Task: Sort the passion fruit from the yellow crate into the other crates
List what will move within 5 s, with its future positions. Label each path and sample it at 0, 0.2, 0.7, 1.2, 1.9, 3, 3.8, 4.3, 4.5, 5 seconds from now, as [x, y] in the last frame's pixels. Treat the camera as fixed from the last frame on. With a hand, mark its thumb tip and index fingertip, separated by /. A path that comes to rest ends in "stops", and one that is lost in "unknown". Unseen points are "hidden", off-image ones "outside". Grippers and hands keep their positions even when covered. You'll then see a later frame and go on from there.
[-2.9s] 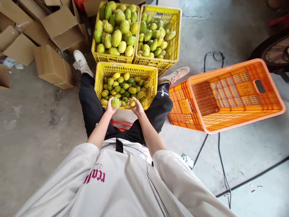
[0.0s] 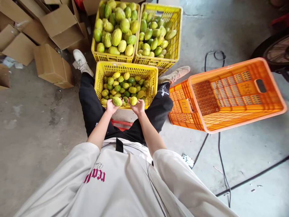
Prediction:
left hand: [112, 98]/[117, 95] [112, 96]/[117, 95] [112, 98]/[117, 95] [115, 97]/[117, 96] [115, 97]/[119, 96] [116, 96]/[118, 97] [114, 94]/[119, 96] [120, 98]/[119, 97] [120, 98]/[119, 97] [116, 97]/[118, 96]
right hand: [137, 97]/[135, 97] [135, 96]/[134, 96] [130, 97]/[132, 98] [135, 98]/[132, 96] [134, 97]/[134, 97] [135, 95]/[135, 96] [137, 96]/[135, 94] [134, 99]/[134, 97] stops

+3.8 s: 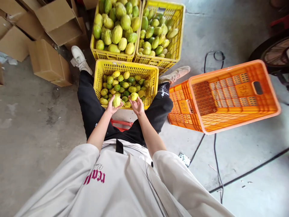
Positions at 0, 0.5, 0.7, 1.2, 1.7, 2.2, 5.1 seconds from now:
small yellow-green fruit: [134, 96] [132, 101] [129, 99] [132, 102] [137, 81] hidden hidden
left hand: [113, 94]/[119, 96] [120, 98]/[118, 97] [120, 97]/[119, 97] [116, 97]/[118, 96] stops
right hand: [137, 96]/[135, 94] [133, 99]/[134, 97] [133, 98]/[132, 94] [133, 96]/[132, 97] [142, 72]/[140, 74] [135, 90]/[133, 90] [130, 107]/[129, 109]

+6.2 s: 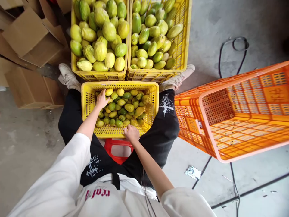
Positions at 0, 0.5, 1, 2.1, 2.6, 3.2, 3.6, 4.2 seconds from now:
small bright yellow fruit: [109, 92] [109, 99] [112, 123] [115, 125] [113, 123] [110, 122] [104, 128] [103, 130]
oval pale yellow-green fruit: hidden hidden hidden hidden hidden [128, 119] [132, 126] [133, 129]
left hand: [109, 98]/[107, 90] [110, 103]/[109, 97] [115, 127]/[112, 122] [117, 129]/[117, 126] [116, 126]/[114, 123] [114, 120]/[112, 120] [103, 124]/[104, 126] [100, 127]/[102, 128]
right hand: [126, 128]/[127, 128] [126, 127]/[127, 128] [126, 127]/[127, 128] [138, 118]/[138, 118] unknown

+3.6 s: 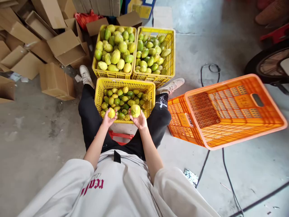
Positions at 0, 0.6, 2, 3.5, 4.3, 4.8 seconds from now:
oval pale yellow-green fruit: [135, 111] [135, 115] [134, 116] [136, 116] [134, 116] [133, 118]
right hand: [138, 108]/[135, 106] [140, 112]/[136, 109] [136, 111]/[133, 112] [139, 111]/[136, 111] [136, 111]/[135, 112] [134, 111]/[132, 113]

